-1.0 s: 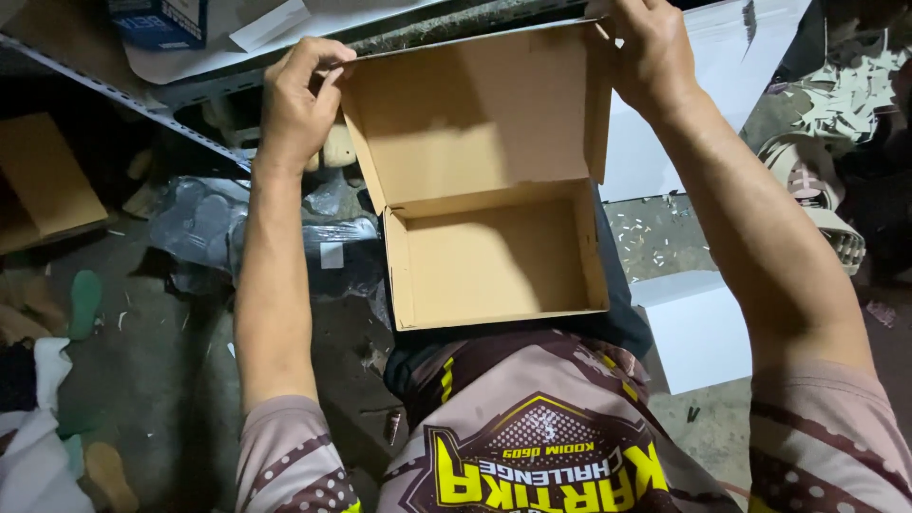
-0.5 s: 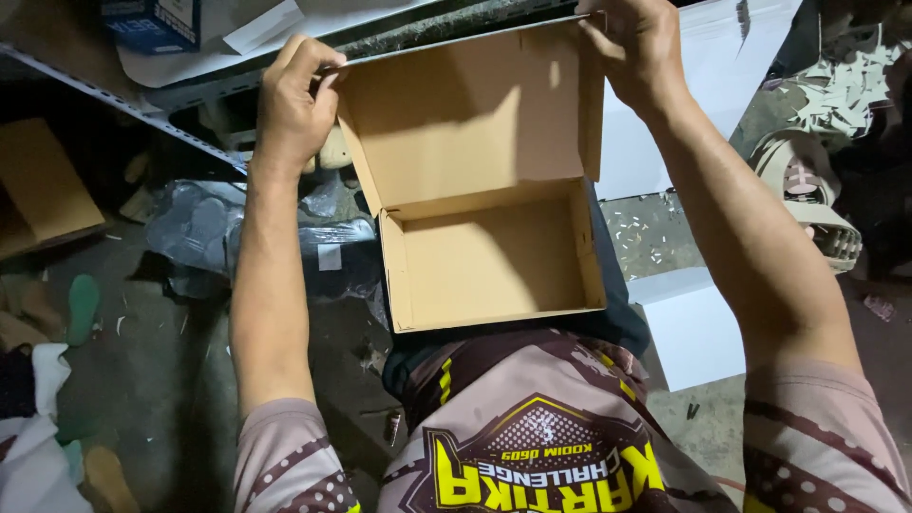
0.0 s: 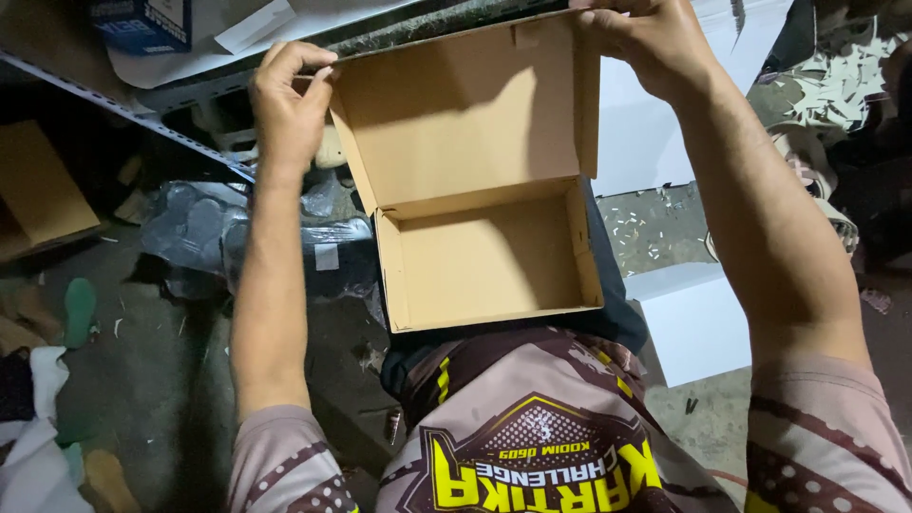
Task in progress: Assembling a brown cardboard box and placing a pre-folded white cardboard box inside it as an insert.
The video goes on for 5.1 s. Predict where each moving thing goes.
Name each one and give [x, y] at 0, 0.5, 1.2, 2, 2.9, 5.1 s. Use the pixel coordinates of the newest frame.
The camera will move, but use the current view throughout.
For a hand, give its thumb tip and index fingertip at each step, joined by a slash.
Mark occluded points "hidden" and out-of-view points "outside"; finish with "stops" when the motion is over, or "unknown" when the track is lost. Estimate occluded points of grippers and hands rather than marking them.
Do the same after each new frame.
left hand: [327, 69]/[333, 62] [327, 66]/[333, 48] [342, 69]/[323, 47] [343, 74]/[344, 62] [401, 78]/[408, 47] [388, 67]/[362, 74]
right hand: [583, 17]/[588, 22] [600, 13]/[605, 17] [556, 33]/[591, 19] [550, 54]/[582, 45] [557, 48]/[572, 20] [536, 35]/[550, 27]

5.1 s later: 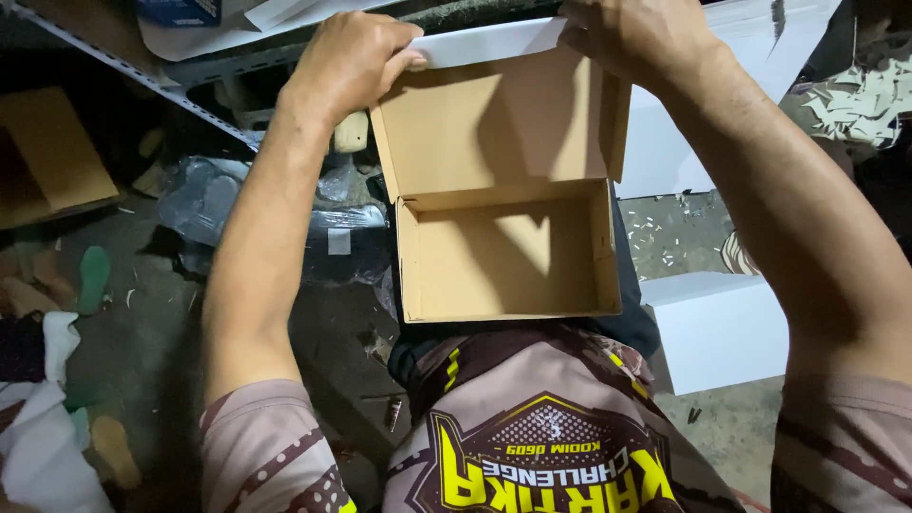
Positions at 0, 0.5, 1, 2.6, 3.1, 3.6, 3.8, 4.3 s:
left hand: [422, 54]/[396, 59] [369, 63]/[399, 24] [365, 42]/[377, 45] [423, 48]/[403, 49] stops

